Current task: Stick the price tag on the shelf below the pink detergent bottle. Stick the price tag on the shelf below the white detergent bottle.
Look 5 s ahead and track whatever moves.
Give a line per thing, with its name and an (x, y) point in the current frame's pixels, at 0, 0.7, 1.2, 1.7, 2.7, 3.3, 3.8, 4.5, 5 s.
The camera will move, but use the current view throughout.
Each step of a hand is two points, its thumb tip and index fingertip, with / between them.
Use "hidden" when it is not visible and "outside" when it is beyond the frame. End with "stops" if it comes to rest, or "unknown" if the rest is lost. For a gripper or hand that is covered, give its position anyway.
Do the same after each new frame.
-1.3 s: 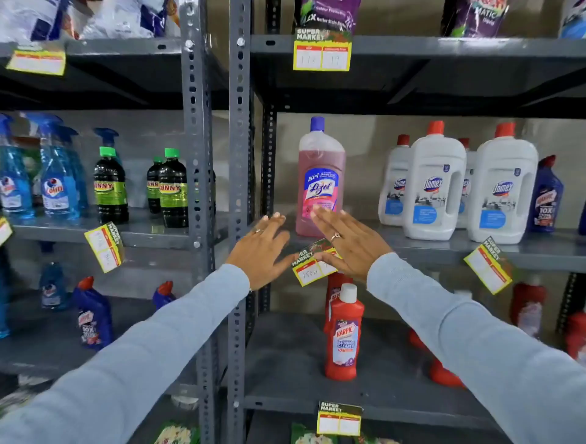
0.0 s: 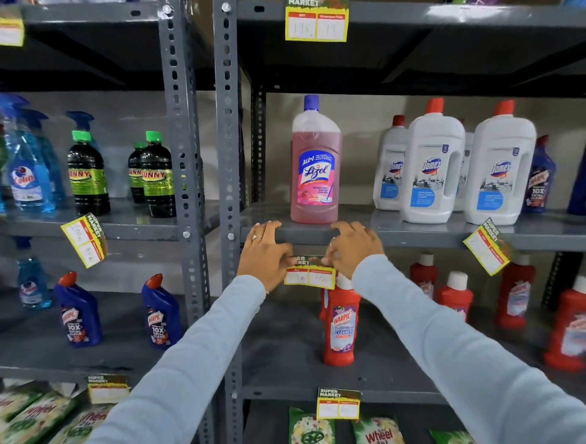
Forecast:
yellow supermarket price tag: (309, 273) (306, 251) stops
yellow supermarket price tag: (487, 247) (487, 247) (487, 247) (487, 247) (494, 255) (498, 265) (494, 253) (504, 255) (495, 253)
left hand: (293, 255)/(288, 254) (295, 229)/(285, 236) (317, 230)/(283, 222) (317, 240)/(289, 210) (487, 227)/(484, 226) (489, 251)/(480, 257) (486, 234)/(472, 242) (508, 233)/(490, 228) outside
right hand: (324, 257)/(329, 254) (323, 233)/(333, 234) (325, 232)/(337, 240) (343, 234)/(352, 242) (514, 247)/(512, 251) (519, 251)/(514, 252) (515, 236)/(521, 243) (526, 238)/(545, 251) outside

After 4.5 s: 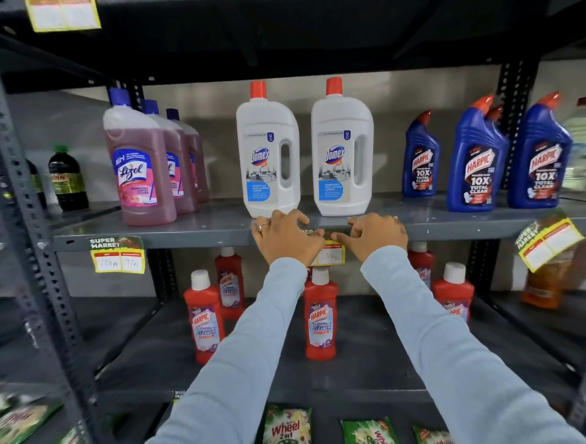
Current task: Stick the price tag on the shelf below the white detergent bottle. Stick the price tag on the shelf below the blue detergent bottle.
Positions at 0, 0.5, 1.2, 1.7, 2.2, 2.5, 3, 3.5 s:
yellow supermarket price tag: (548, 240) (548, 240) (566, 244) (555, 269) (564, 244) (563, 243) (574, 243) (564, 242)
left hand: (321, 226)/(307, 221) (423, 244)/(403, 225) (526, 233)/(508, 233) (523, 252)/(513, 248) (532, 222)/(505, 223) (528, 221)/(500, 222) (553, 221)/(509, 213) (544, 231)/(506, 208)
right hand: (335, 231)/(354, 244) (504, 221)/(516, 204) (550, 219)/(548, 214) (558, 269)/(557, 264) (565, 224)/(554, 219) (565, 223)/(555, 213) (563, 224)/(574, 220) (582, 236)/(573, 219)

